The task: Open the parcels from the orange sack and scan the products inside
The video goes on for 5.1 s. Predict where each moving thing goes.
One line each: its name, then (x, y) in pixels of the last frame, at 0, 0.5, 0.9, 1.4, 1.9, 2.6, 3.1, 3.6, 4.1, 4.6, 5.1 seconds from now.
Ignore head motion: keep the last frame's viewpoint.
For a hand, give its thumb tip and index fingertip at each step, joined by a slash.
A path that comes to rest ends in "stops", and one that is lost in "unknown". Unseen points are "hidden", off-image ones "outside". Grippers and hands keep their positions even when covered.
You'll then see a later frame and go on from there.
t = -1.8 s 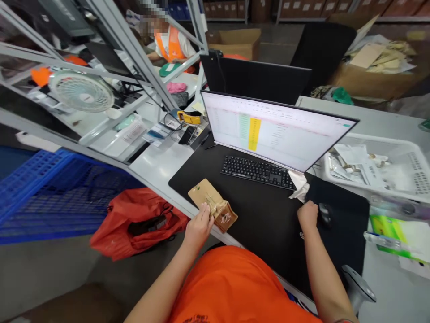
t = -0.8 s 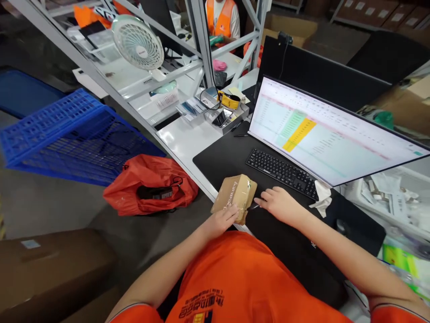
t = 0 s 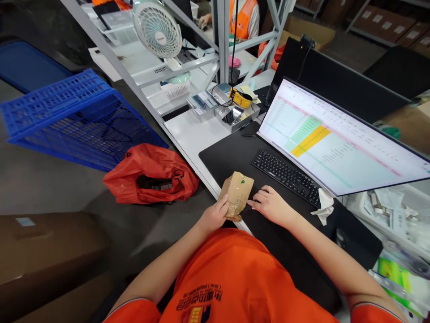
small brown cardboard parcel: (236, 195) (233, 199) (237, 200) (235, 200) (235, 201) (233, 202) (236, 201) (239, 207) (238, 208) (239, 193) (249, 196)
thin black utility knife: (251, 205) (256, 182) (254, 203) (249, 199) (275, 183) (279, 194) stops
pale blue product box: hidden hidden hidden hidden hidden hidden hidden (246, 213) (246, 214) (248, 192) (249, 197)
left hand: (224, 213)/(230, 205) (220, 214)/(227, 209) (222, 214)/(228, 209) (223, 214)/(229, 209) (219, 211)/(226, 206) (218, 211)/(224, 207) (230, 210)/(234, 192) (238, 203)/(236, 205) (235, 201)/(232, 204) (233, 195)/(233, 193) (242, 187)/(245, 175)
right hand: (252, 206)/(247, 201) (262, 178)/(259, 177) (256, 202)/(252, 198) (258, 193)/(250, 191) (281, 180)/(279, 183) (244, 189)/(245, 187) (250, 198)/(246, 189) (261, 208)/(252, 196) (258, 203)/(258, 204) (259, 205)/(250, 198) (241, 218)/(236, 217)

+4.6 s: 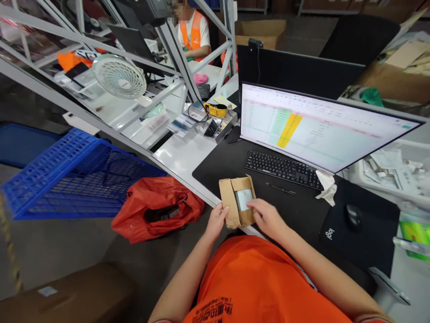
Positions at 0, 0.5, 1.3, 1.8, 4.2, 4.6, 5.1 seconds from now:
small brown cardboard parcel: (238, 202) (248, 201) (247, 205) (251, 207) (209, 164) stops
pale blue product box: (244, 199) (247, 204) (248, 206) (251, 205) (261, 199) (263, 194) (245, 205)
grey handheld barcode scanner: (388, 289) (388, 289) (388, 289) (388, 289) (368, 264) (311, 232) hidden
left hand: (230, 206)/(231, 204) (237, 195)/(238, 182) (233, 177)/(230, 188) (238, 183)/(235, 190) (262, 206)/(249, 196) (266, 202)/(250, 194) (245, 208)/(234, 204)
right hand: (256, 210)/(246, 204) (244, 227)/(239, 227) (248, 214)/(252, 200) (256, 222)/(261, 207) (339, 254)/(334, 247) (296, 243)/(294, 241) unknown

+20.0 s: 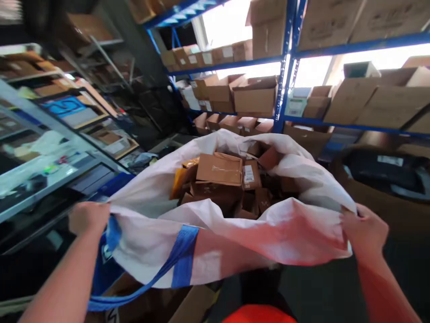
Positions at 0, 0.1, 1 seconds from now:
large white sack of cardboard boxes: (228, 211) (228, 222) (262, 236)
right hand: (344, 210)/(342, 211) (329, 223)/(329, 224) (334, 258)/(337, 263)

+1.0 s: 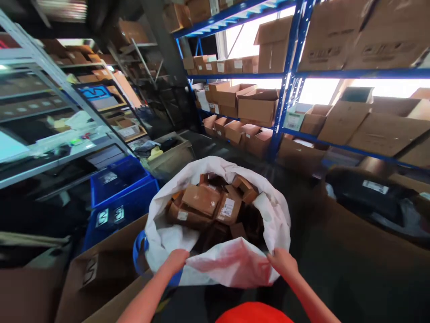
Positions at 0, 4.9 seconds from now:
large white sack of cardboard boxes: (218, 224) (210, 191)
right hand: (271, 255)/(274, 260) (209, 167)/(208, 166)

